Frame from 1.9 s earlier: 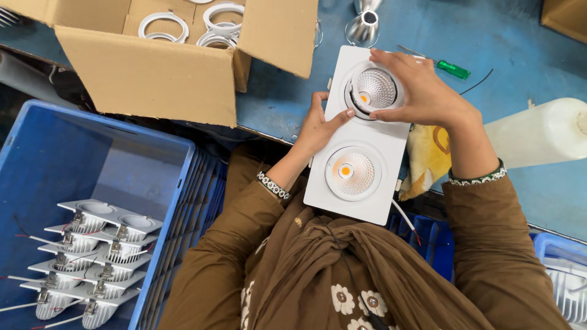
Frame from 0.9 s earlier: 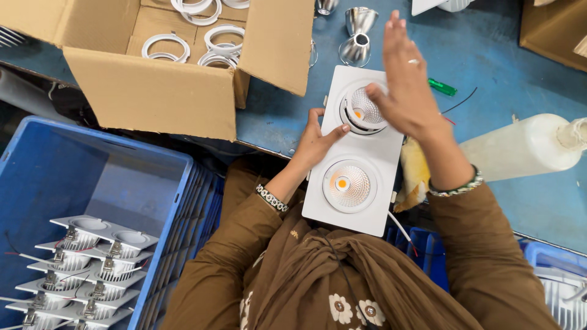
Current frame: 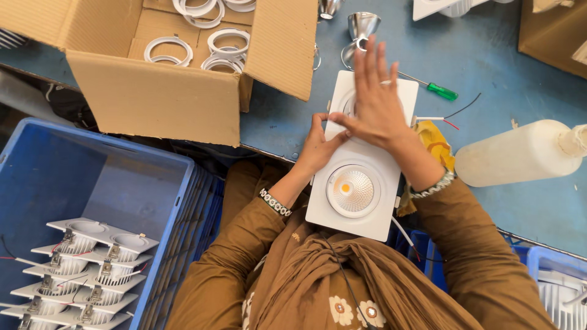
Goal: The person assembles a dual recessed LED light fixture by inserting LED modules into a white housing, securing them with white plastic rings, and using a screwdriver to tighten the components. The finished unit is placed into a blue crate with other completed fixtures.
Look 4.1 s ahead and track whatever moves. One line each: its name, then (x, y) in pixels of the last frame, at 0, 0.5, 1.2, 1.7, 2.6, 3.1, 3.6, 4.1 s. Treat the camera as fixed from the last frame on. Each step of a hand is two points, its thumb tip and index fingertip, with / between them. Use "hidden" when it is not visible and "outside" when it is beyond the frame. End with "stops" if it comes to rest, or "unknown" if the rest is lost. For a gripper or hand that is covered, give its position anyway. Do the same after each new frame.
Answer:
white dual LED light fixture: (361, 156) (362, 157) (366, 156) (365, 154) (367, 138) (334, 117) (335, 118) (346, 149)
yellow cloth: (433, 148) (433, 148) (433, 148) (433, 148) (433, 148) (433, 236) outside (486, 115)
left hand: (350, 133)/(333, 120) (352, 132)/(335, 119) (355, 131)/(337, 118) (351, 132)/(333, 117) (379, 99)/(372, 84) (336, 81)/(328, 80) (336, 85)/(330, 83) (358, 117)/(356, 111)
right hand: (329, 115)/(365, 45) (350, 102)/(392, 28) (329, 109)/(370, 45) (329, 112)/(371, 48) (400, 104)/(414, 79) (406, 208)/(430, 183) (547, 185)/(568, 195) (441, 139)/(446, 120)

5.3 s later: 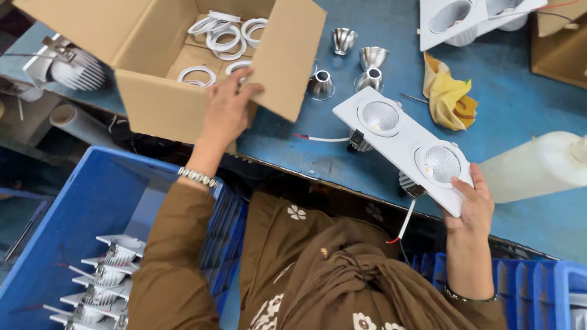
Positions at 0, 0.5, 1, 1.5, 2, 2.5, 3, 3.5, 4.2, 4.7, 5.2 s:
white dual LED light fixture: (407, 147) (388, 140) (383, 140) (380, 145) (367, 140) (353, 136) (348, 140) stops
left hand: (247, 103)/(263, 87) (385, 176)/(392, 153) (403, 195)/(398, 158) (390, 191)/(395, 154) (347, 167)/(366, 142) (361, 106)/(366, 72) (398, 104)/(401, 70) (422, 103)/(425, 62) (417, 111)/(417, 76) (352, 116)/(346, 95) (419, 123)/(428, 87)
right hand: (454, 182)/(470, 165) (435, 193)/(459, 176) (393, 188)/(405, 166) (387, 191)/(399, 176) (446, 179)/(428, 158) (391, 146)/(371, 146) (378, 159)/(365, 156) (375, 164)/(362, 158) (375, 166)/(364, 163) stops

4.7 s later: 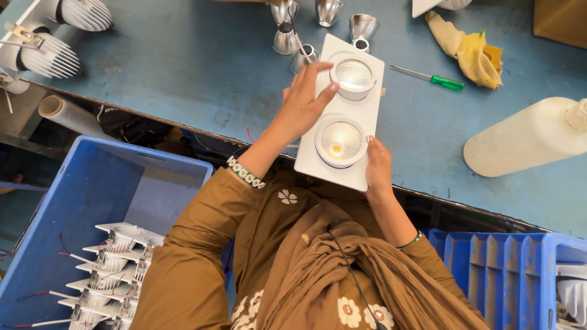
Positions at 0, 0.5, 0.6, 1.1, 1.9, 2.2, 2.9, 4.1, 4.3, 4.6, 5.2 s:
white dual LED light fixture: (342, 112) (341, 113) (340, 114) (339, 111) (340, 104) (343, 101) (343, 106) (348, 102) (342, 102) (317, 102) (331, 106)
left hand: (341, 83)/(334, 60) (414, 88)/(423, 45) (417, 75)/(419, 35) (395, 84)/(405, 42) (317, 110)/(320, 105) (318, 112)/(322, 112) (337, 130)/(310, 79) (351, 126)/(333, 73) (331, 98)/(314, 67) (293, 103)/(282, 86) (307, 106)/(293, 89)
right hand: (371, 138)/(357, 135) (368, 139)/(353, 137) (367, 140)/(353, 137) (368, 139)/(355, 136) (318, 172)/(324, 131) (319, 164)/(324, 135) (382, 147)/(383, 134) (365, 143)/(382, 121) (364, 144)/(380, 117) (335, 145)/(357, 108) (359, 154)/(370, 120)

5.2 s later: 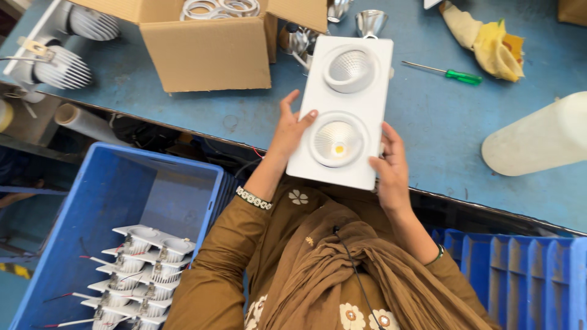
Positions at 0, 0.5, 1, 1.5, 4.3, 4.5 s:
white dual LED light fixture: (342, 110) (357, 111) (351, 112) (353, 112) (359, 139) (362, 136)
left hand: (316, 110)/(302, 92) (336, 110)/(331, 86) (332, 110)/(328, 81) (331, 110)/(329, 83) unknown
right hand: (372, 159)/(383, 123) (433, 105)/(438, 72) (337, 100)/(348, 42) (349, 83)/(365, 18) (355, 164)/(363, 142) (353, 164)/(362, 144)

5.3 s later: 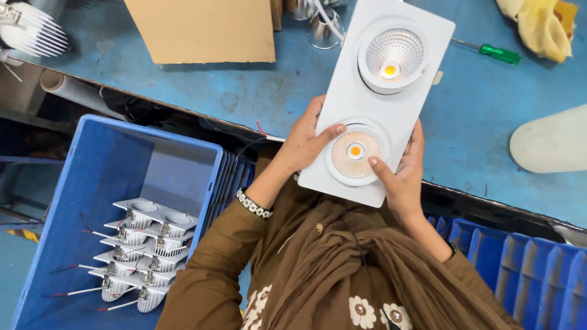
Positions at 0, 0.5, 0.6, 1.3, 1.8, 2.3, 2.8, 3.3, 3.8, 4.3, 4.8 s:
white dual LED light fixture: (373, 105) (388, 94) (389, 92) (370, 93) (371, 88) (365, 93) (364, 98) (353, 96) (357, 102) (352, 112) (356, 111)
left hand: (345, 126)/(338, 99) (381, 126)/(366, 79) (384, 126)/(368, 78) (361, 126)/(340, 87) (359, 127)/(343, 88) (359, 129)/(338, 91) (361, 121)/(334, 81) (357, 126)/(323, 77) (351, 191)/(366, 145) (385, 153)/(403, 95) (380, 159)/(407, 106)
right hand: (373, 158)/(412, 117) (417, 126)/(402, 100) (427, 126)/(402, 98) (386, 135)/(402, 96) (375, 135)/(388, 108) (378, 126)/(383, 110) (367, 138)/(378, 116) (378, 116)/(375, 111) (355, 206)/(377, 162) (360, 186)/(352, 171) (356, 191)/(354, 174)

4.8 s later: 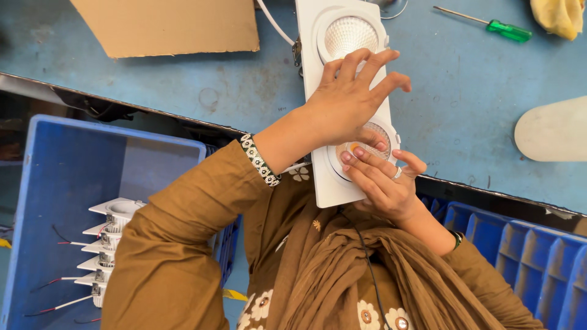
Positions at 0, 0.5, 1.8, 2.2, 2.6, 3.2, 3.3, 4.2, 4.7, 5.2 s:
white dual LED light fixture: (349, 96) (349, 94) (351, 91) (351, 88) (346, 87) (354, 81) (358, 80) (380, 70) (386, 65) (390, 47)
left hand: (376, 149)/(406, 89) (367, 143)/(405, 92) (350, 140)/(323, 114) (352, 141)/(321, 111) (356, 138)/(324, 108) (341, 116)/(329, 103) (347, 112)/(336, 96) (356, 110)/(336, 79) (377, 86)/(383, 73) (361, 72)/(363, 67)
right hand: (351, 185)/(348, 167) (353, 197)/(360, 176) (370, 137)/(373, 115) (368, 126)/(376, 111) (371, 111)/(373, 108) (386, 111)/(392, 94) (391, 105)/(397, 88) (416, 92)/(423, 77) (421, 92)/(424, 74) (444, 70)/(449, 41)

